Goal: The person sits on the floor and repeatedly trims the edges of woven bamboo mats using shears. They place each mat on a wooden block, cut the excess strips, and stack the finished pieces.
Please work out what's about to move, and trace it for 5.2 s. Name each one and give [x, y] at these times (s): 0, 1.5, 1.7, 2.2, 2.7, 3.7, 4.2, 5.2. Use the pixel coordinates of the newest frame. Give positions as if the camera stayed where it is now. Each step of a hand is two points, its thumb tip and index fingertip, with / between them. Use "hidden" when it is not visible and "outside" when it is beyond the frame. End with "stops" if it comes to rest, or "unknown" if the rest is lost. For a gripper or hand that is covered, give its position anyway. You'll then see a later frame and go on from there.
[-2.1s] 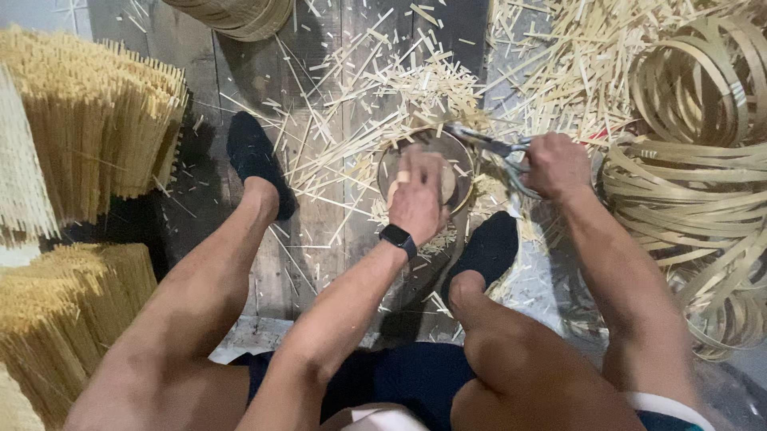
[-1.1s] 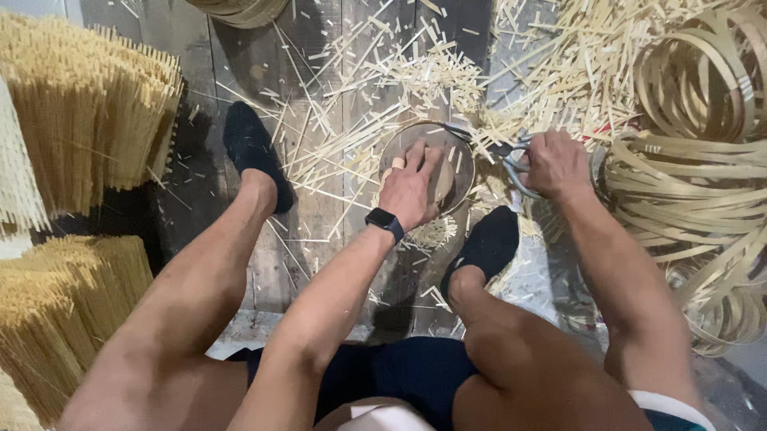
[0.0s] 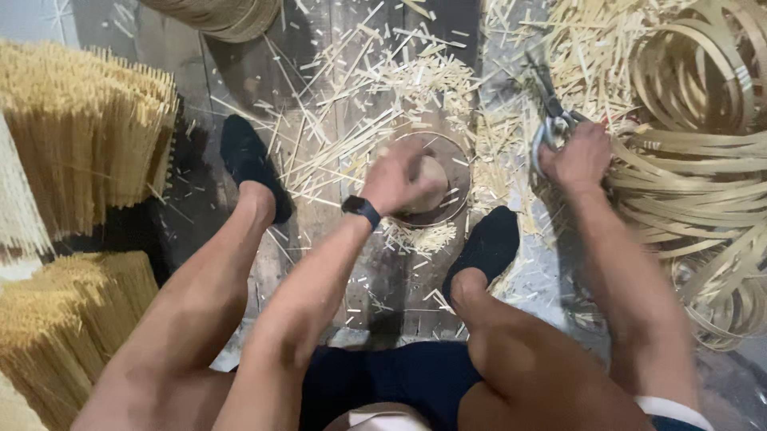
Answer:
large metal shears: [552, 110] [567, 117] stops
round wooden mold with knob: [424, 180] [435, 167] [436, 166] [442, 180] [490, 179] [419, 185] [407, 188] [389, 189]
round woven bamboo tray: hidden [435, 172] [436, 171] [433, 166] [423, 161] outside outside outside
left hand: [433, 185]/[427, 151] [387, 175]/[394, 181] [416, 201]/[414, 207] [419, 174]/[415, 160] [389, 123]/[391, 125] outside outside outside
right hand: [543, 144]/[581, 129] [474, 191]/[479, 201] [466, 196]/[465, 201] [448, 204]/[481, 147] [529, 179]/[502, 158] [503, 180]/[473, 193] [477, 186]/[457, 194] [471, 189]/[459, 198]

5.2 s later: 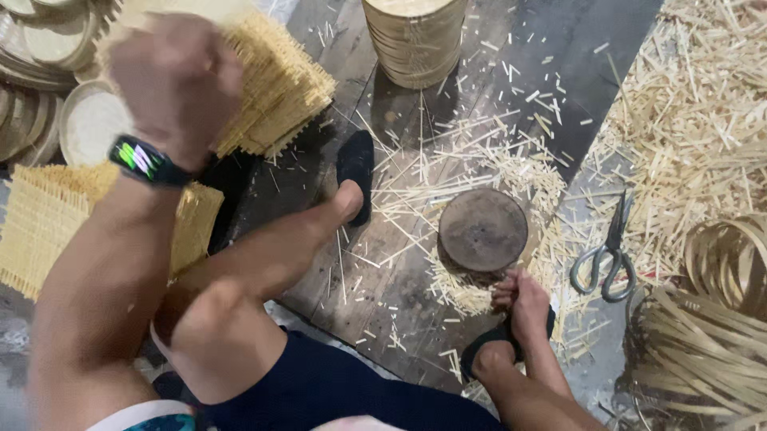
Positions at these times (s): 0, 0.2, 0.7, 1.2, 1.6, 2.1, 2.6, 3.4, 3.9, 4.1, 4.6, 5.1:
woven bamboo mat: [180, 30] [425, 159] [482, 236] [480, 233] [510, 245] stops
thin bamboo hoop: hidden hidden hidden hidden outside [748, 292] [575, 258] [545, 253] [504, 242] [507, 242] [508, 241] [502, 244]
left hand: [216, 50]/[216, 65] [421, 217]/[434, 196] [441, 220]/[430, 207] [442, 221]/[436, 211] [445, 178]/[434, 156] [644, 206]/[660, 218] [543, 184]/[531, 206] [507, 200]/[515, 199] [461, 223]/[461, 219] [467, 221]/[469, 212] [465, 220]/[464, 216] [462, 223]/[461, 218]
right hand: [525, 271]/[507, 275] [556, 261]/[524, 259] [523, 259]/[528, 264] [655, 326]/[660, 324] outside outside [690, 253]/[675, 296] [636, 252]/[610, 253] [549, 258]/[555, 257] stops

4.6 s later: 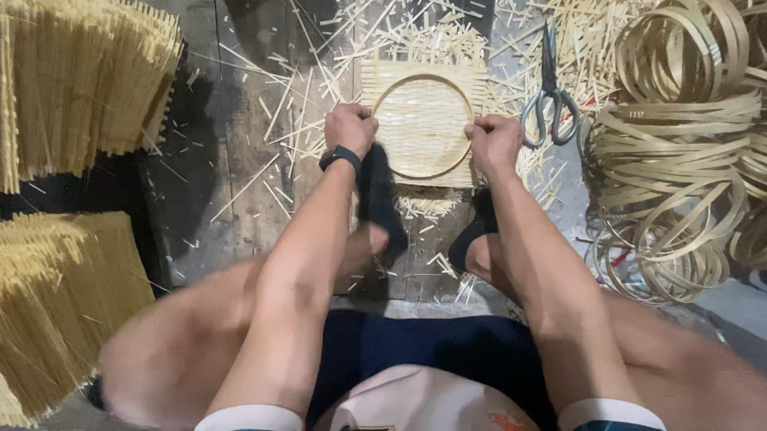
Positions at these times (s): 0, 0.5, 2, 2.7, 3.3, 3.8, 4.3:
woven bamboo mat: [423, 125] [423, 125] [416, 124] [410, 126] [430, 126] [446, 142] [446, 134]
thin bamboo hoop: [423, 126] [419, 131] [417, 137] [409, 138] hidden hidden hidden
left hand: [372, 123]/[369, 118] [369, 127]/[367, 123] [411, 82]/[405, 88] [373, 117]/[369, 119] [400, 112]/[387, 88] [421, 199]/[431, 188] [379, 143]/[378, 135]
right hand: [469, 129]/[475, 122] [466, 127]/[474, 124] [434, 86]/[432, 87] [375, 90]/[389, 90] [537, 65]/[543, 63] [454, 157]/[465, 104] [423, 172]/[420, 111]

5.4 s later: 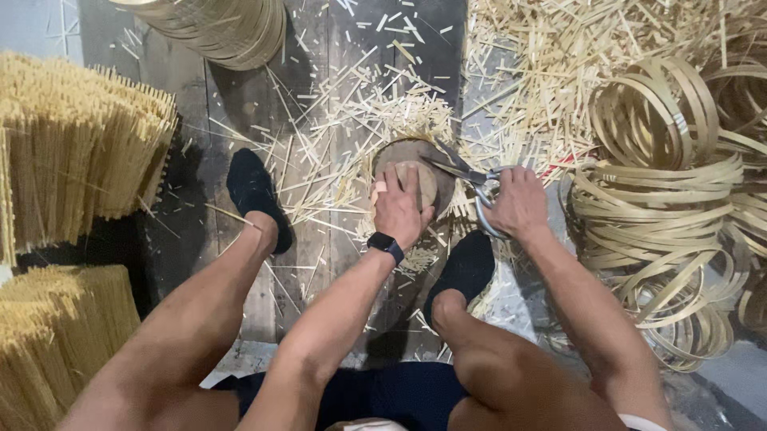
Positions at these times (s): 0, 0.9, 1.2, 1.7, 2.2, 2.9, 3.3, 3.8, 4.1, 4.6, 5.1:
large metal shears: [479, 181] [482, 176] [475, 173] [486, 178] [488, 181] [489, 188] [487, 183] [488, 178] [484, 178] [516, 156] [527, 152]
round wooden mold with knob: [413, 180] [416, 186] [417, 189] [415, 189] [411, 189] [410, 192] [406, 193] [405, 195] [411, 197] [412, 200] [423, 207]
woven bamboo mat: [413, 180] [416, 186] [417, 189] [415, 189] [411, 189] [410, 192] [406, 192] [405, 195] [411, 196] hidden hidden
left hand: [430, 210]/[412, 162] [405, 214]/[426, 172] [429, 215]/[403, 167] [417, 219]/[409, 163] [431, 214]/[395, 164] [422, 224]/[407, 164] [429, 223]/[407, 164] [422, 228]/[415, 169] [411, 239]/[430, 183] [416, 188]/[403, 148] [422, 161]/[414, 158]
right hand: [481, 200]/[510, 178] [497, 188]/[516, 184] [481, 191]/[511, 176] [497, 187]/[517, 179] [491, 194]/[518, 179] [496, 191]/[514, 185] [488, 193]/[508, 178] [492, 187]/[515, 180] [491, 187]/[509, 185] [507, 179]/[540, 171] [462, 186]/[465, 189]

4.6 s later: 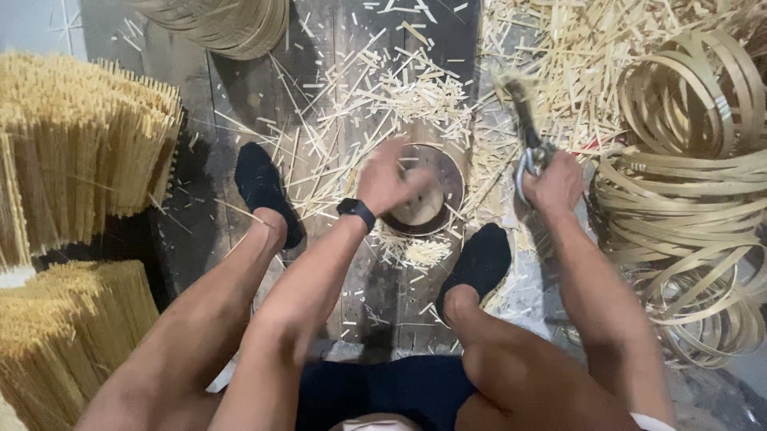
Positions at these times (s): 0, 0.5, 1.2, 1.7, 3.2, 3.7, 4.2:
large metal shears: [530, 141] [544, 132] stops
round wooden mold with knob: [419, 189] [431, 196] [431, 196] [431, 175] [458, 177] [438, 170] [439, 168]
woven bamboo mat: hidden hidden hidden [431, 179] [383, 74] outside outside
thin bamboo hoop: hidden [435, 185] [432, 194] [431, 177] [380, 76] hidden hidden
left hand: [423, 177]/[409, 135] [429, 148]/[421, 144] [391, 191]/[384, 193] [411, 209]/[412, 220] [358, 146]/[374, 124] outside outside
right hand: [520, 165]/[556, 156] [471, 173]/[475, 176] [475, 199]/[476, 202] [461, 205]/[461, 208] [490, 193]/[475, 182] [487, 183]/[466, 186] [489, 183]/[468, 186]

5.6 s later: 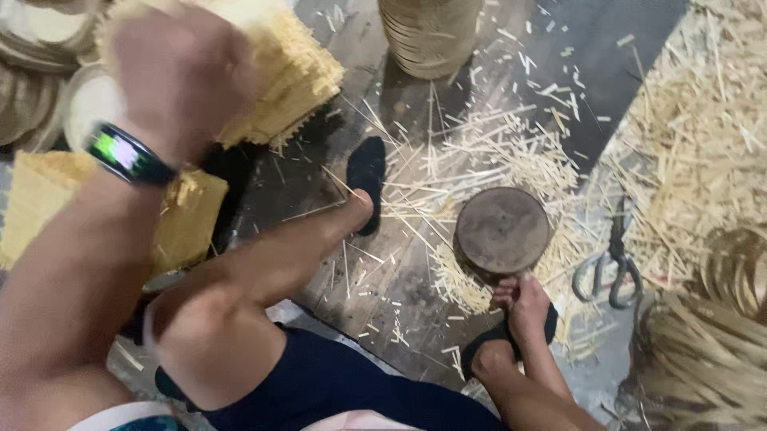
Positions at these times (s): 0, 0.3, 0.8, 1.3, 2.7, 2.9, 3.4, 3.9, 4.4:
woven bamboo mat: [192, 30] [509, 237] [506, 237] [509, 227] [516, 237] stops
thin bamboo hoop: hidden hidden hidden hidden [635, 324] [635, 324] outside outside outside
left hand: [195, 38]/[192, 39] [472, 273]/[482, 262] [460, 223]/[453, 217] [452, 207]/[434, 190] [440, 183]/[430, 169] [437, 182]/[429, 169] [433, 180]/[428, 169] [473, 190]/[467, 173] [642, 239]/[653, 228]
right hand: [527, 275]/[510, 280] [577, 273]/[553, 261] [532, 256]/[561, 248] outside outside [642, 349]/[690, 350] outside outside outside

